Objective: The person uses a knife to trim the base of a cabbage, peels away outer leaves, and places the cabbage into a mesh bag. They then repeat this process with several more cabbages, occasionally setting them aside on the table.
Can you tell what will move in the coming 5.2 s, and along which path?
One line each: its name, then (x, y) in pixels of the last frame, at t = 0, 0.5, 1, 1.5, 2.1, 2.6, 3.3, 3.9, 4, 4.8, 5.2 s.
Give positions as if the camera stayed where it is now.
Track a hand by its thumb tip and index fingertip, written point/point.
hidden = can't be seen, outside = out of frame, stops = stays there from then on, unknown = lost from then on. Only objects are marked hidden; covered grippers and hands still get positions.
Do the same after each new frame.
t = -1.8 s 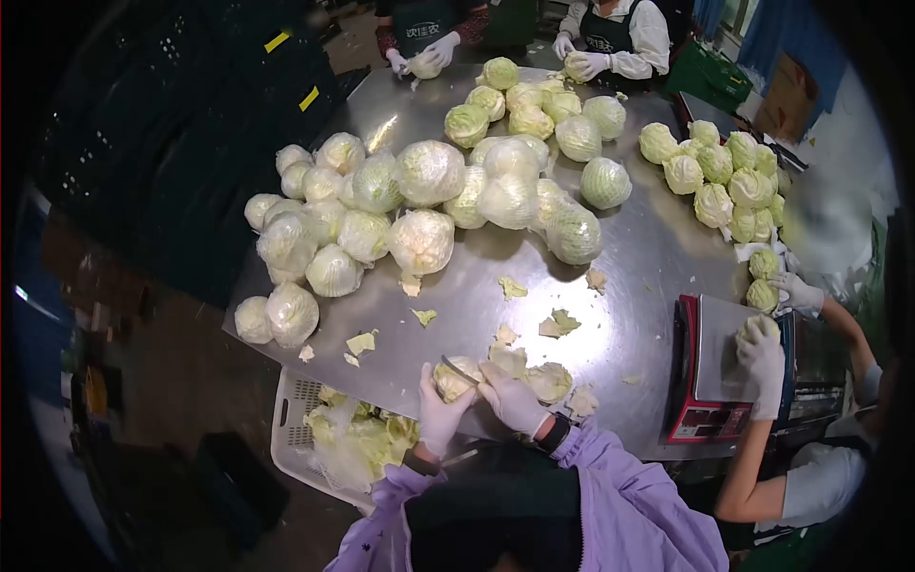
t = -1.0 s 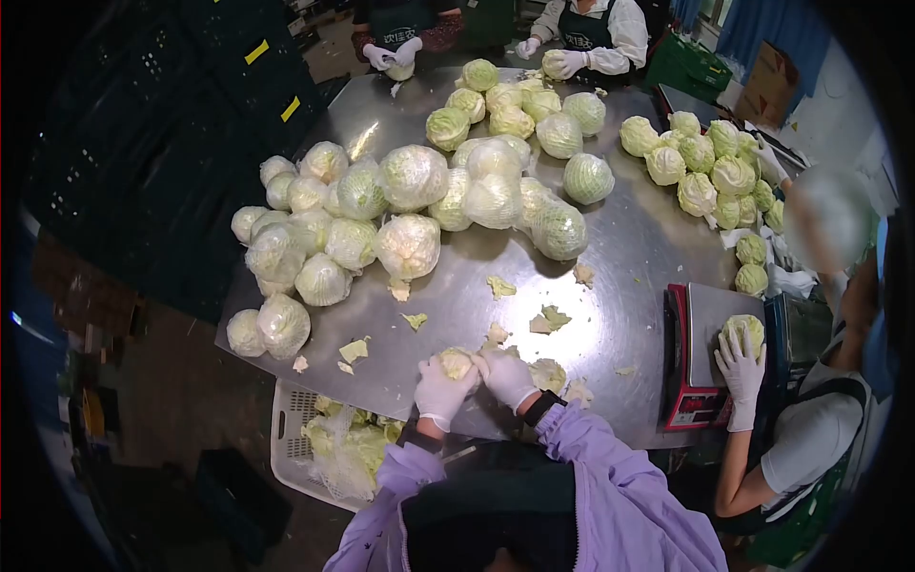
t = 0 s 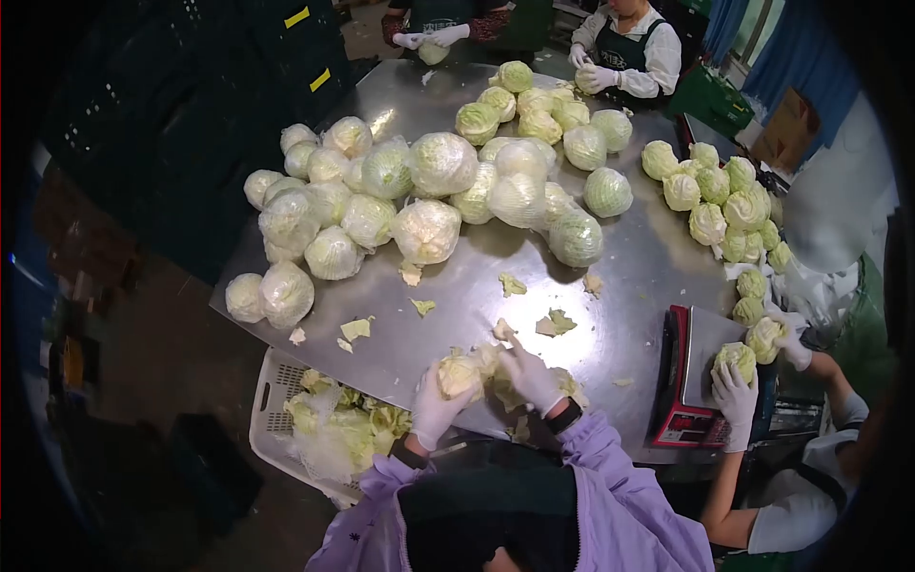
curved knife: (503, 347) (462, 357) (458, 364) (498, 319) (506, 322) (513, 324) (515, 358) (620, 298) (629, 271) (661, 268) (673, 267)
small pale cabbage: (459, 376) (461, 379) (460, 378) (447, 373) (435, 388) (403, 383) (466, 348) (730, 282) stops
green cabbage: (608, 192) (608, 192) (608, 192) (608, 192) (608, 192) (608, 192) (608, 192) (608, 192) (608, 192) (626, 208) (643, 278)
plastic wrap with foam net: (608, 192) (608, 192) (608, 192) (608, 192) (608, 192) (608, 192) (608, 192) (608, 192) (608, 192) (626, 208) (643, 278)
pale cabbage leaves: (559, 383) (559, 383) (559, 383) (559, 383) (517, 364) (500, 358) (415, 354) (396, 345) (361, 355) hidden hidden
left hand: (472, 393)/(433, 359) (476, 395)/(452, 366) (478, 398)/(456, 357) (455, 400)/(447, 355) (449, 419)/(421, 372) (382, 383)/(406, 366) (465, 360)/(459, 330) (439, 332)/(429, 304) (401, 347)/(387, 319) (486, 309)/(475, 272) (578, 302)/(575, 272)
right hand: (499, 360)/(504, 338) (468, 371)/(476, 353) (471, 373)/(484, 364) (491, 352)/(497, 349) (469, 363)/(476, 334) (507, 343)/(508, 342) (517, 348)/(493, 351) (614, 285)/(606, 277) (613, 261)/(612, 256) (636, 229)/(648, 219) (658, 254)/(666, 251)

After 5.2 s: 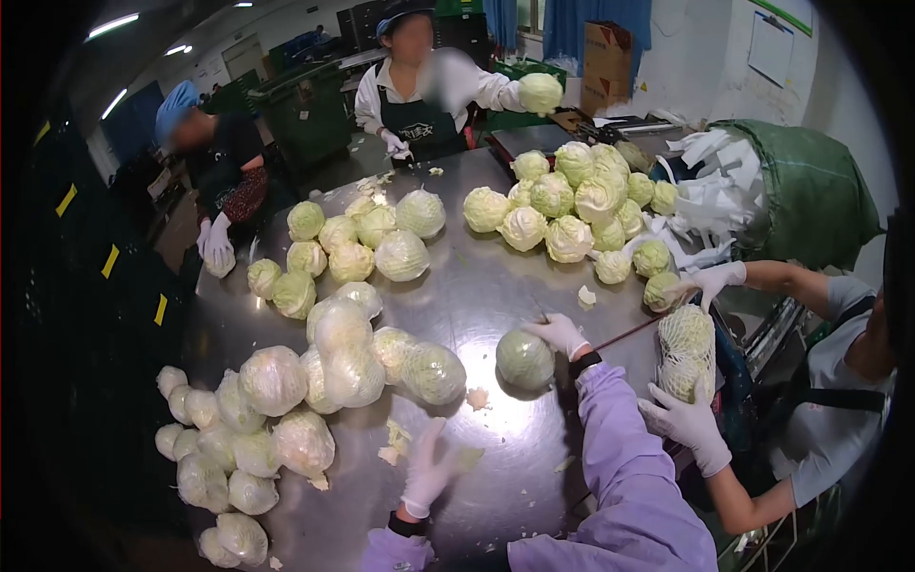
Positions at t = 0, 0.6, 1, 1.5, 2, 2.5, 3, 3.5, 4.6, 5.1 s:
curved knife: (550, 326) (487, 461) (451, 545) (477, 561) (474, 544) (494, 546) (472, 524) (441, 546) (427, 532) (469, 487)
green cabbage: (525, 359) (453, 494) outside (456, 564) (459, 560) (454, 553) (448, 555) (441, 571) (425, 552) (442, 521)
plastic wrap with foam net: (525, 359) (454, 492) (427, 571) (458, 560) (460, 556) (455, 548) (454, 556) (446, 570) (405, 563) outside
left hand: (458, 452)/(440, 423) (426, 506)/(426, 483) outside/(401, 569) (483, 571)/(434, 551) (483, 565)/(433, 550) (476, 559)/(432, 542) outside/(418, 542) (448, 571)/(436, 555) outside/(398, 559) outside
right hand: (524, 328)/(535, 312) (474, 469)/(466, 472) (437, 554)/(435, 551) outside/(493, 558) (494, 556)/(494, 550) (513, 552)/(513, 546) (481, 532)/(480, 521) (441, 571)/(436, 567) (436, 559)/(433, 525) (462, 506)/(454, 495)

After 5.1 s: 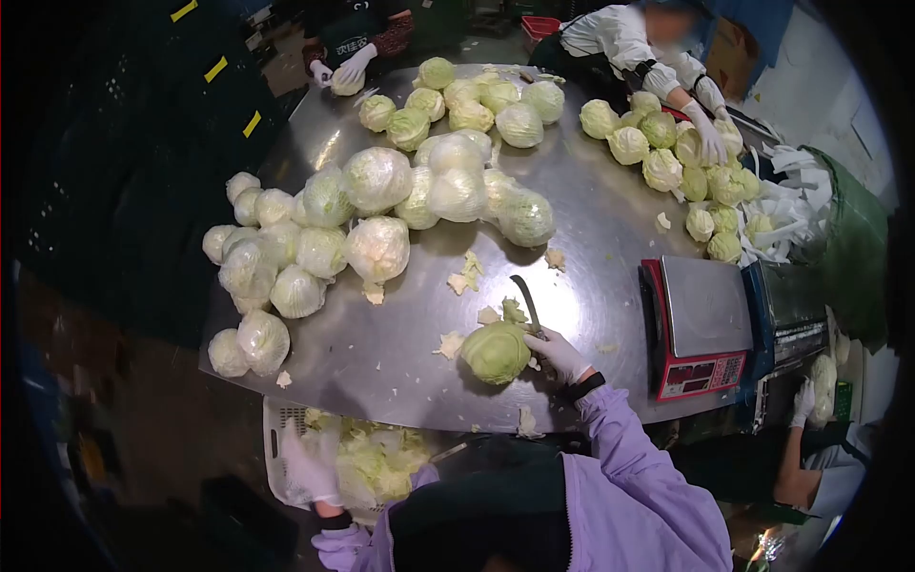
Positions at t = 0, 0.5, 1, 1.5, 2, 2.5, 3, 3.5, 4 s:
curved knife: (535, 322) (504, 357) (484, 362) (492, 315) (502, 373) (480, 359) (500, 332) (480, 345) (484, 365)
green cabbage: (495, 352) (467, 371) (472, 369) (478, 380) (465, 382) (444, 378) (426, 381) (447, 390) (452, 393)
plastic wrap with foam net: (317, 465) (305, 480) stops
green cabbage leaves: hidden hidden hidden (493, 324) (469, 333) (469, 333) (490, 361) (464, 347) (464, 347)
left hand: (331, 438)/(297, 420) (475, 396)/(438, 348) (491, 386)/(456, 352) (485, 404)/(460, 358) (471, 405)/(444, 360) (457, 397)/(409, 365) (418, 391)/(399, 364) (392, 394)/(440, 379) (448, 398)/(427, 372)
right hand: (523, 337)/(514, 330) (503, 357)/(491, 370) (493, 374)/(501, 350) (500, 332)/(504, 312) (489, 388)/(499, 373) (469, 367)/(478, 354) (491, 361)/(493, 351) (479, 358)/(468, 363) (474, 384)/(470, 377)

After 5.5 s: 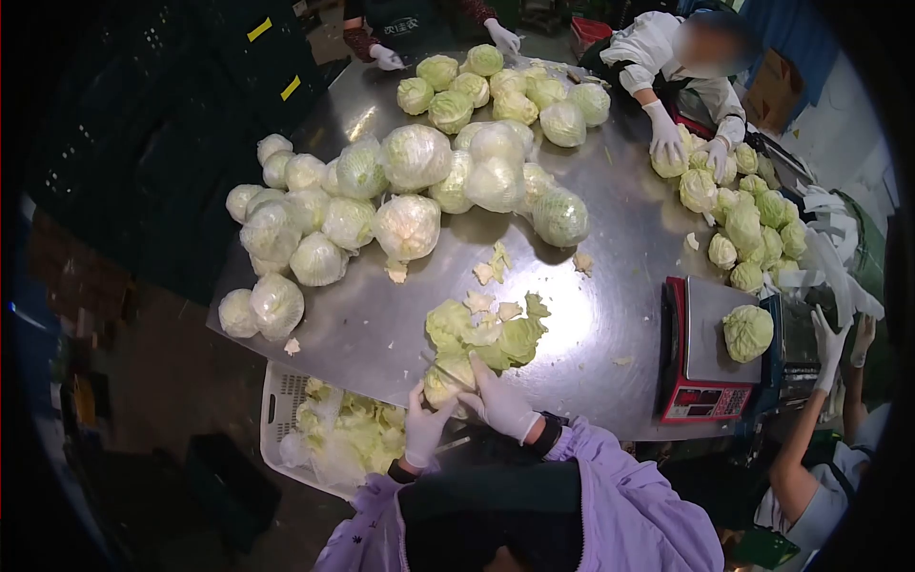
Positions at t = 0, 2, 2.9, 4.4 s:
curved knife: (460, 385) (495, 335) (618, 271) (493, 304)
green cabbage: (448, 383) (426, 367) (651, 165) (651, 165)
large whitish cabbage: (407, 227) (407, 227) (407, 227) (452, 315)
clear plastic wrap: (407, 227) (407, 227) (407, 227) (458, 333)
green cabbage leaves: (483, 335) (486, 343) (452, 349) (342, 416)
left hand: (452, 401)/(430, 380) (398, 371)/(429, 346) (478, 386)/(473, 353) (446, 335)/(416, 313)
right hand: (464, 392)/(475, 355) (488, 364)/(489, 334) (609, 257)/(602, 252) (469, 321)/(485, 293)

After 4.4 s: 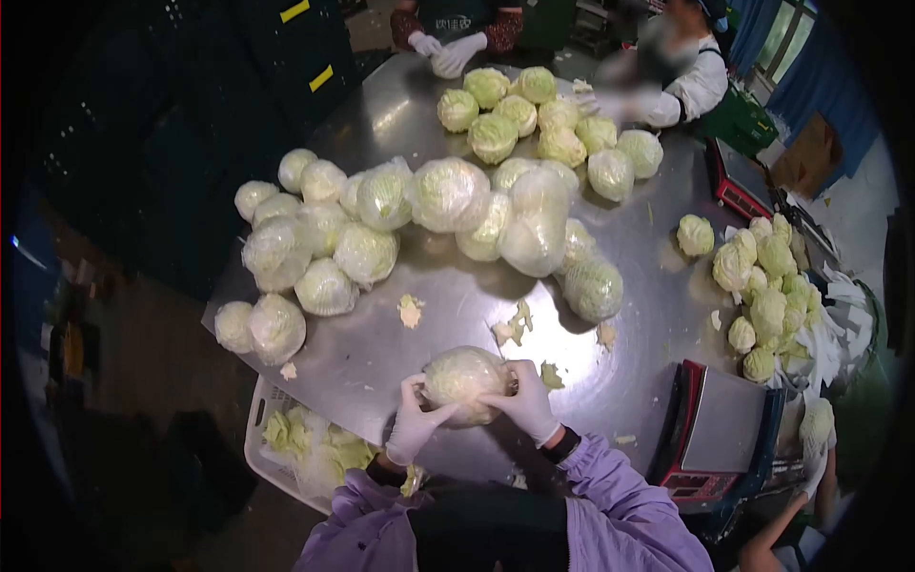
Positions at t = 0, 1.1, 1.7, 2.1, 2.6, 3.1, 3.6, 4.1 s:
curved knife: (510, 380) (697, 535) (452, 356) (474, 368) (502, 426) (494, 423) (487, 351) (503, 427)
large whitish cabbage: (465, 386) (465, 469) (421, 355) (404, 350) (454, 420) (465, 428) (452, 417) (462, 432)
clear plastic wrap: (465, 386) (521, 506) (292, 467) (313, 458) stops
left hand: (455, 404)/(426, 373) outside (234, 455)/(221, 441) (387, 335)/(378, 308) (445, 425)/(423, 391) (463, 436)/(445, 401) (398, 393)/(409, 391) (455, 430)/(438, 388)
right hand: (482, 395)/(503, 367) (635, 546)/(634, 546) (444, 384)/(454, 344) (453, 373)/(455, 360) (477, 434)/(481, 421) (486, 431)/(493, 413) (488, 377)/(495, 369) (504, 454)/(506, 435)

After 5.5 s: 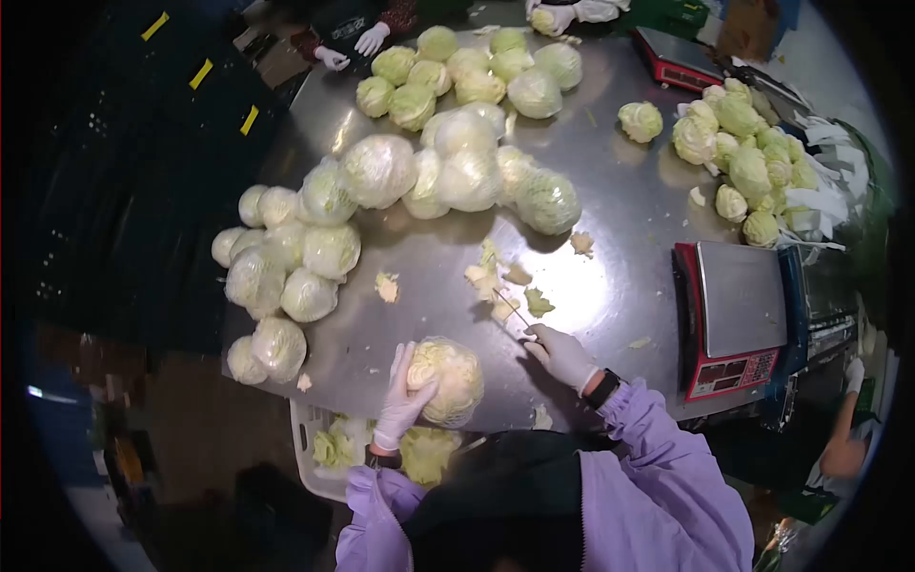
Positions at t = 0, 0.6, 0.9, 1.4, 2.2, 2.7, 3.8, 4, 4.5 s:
curved knife: (522, 320) (468, 338) (468, 330) (457, 365) (475, 423) (485, 359) stops
large whitish cabbage: (443, 380) (448, 379) (434, 397) (431, 396) (411, 394) (443, 384) (459, 384) stops
left hand: (440, 384)/(410, 349) (455, 376)/(412, 358) (431, 406)/(401, 371) (421, 399)/(394, 382) (389, 385)/(391, 366) (448, 407)/(414, 377) (471, 403)/(423, 375) (477, 400)/(426, 375) (465, 400)/(422, 375)
right hand: (523, 349)/(524, 338) (477, 352)/(472, 338) (462, 340)/(468, 334) (462, 399)/(463, 368) (499, 426)/(497, 409) (477, 388)/(480, 364) (488, 368)/(495, 331) (488, 383)/(492, 352) (491, 377)/(495, 357)

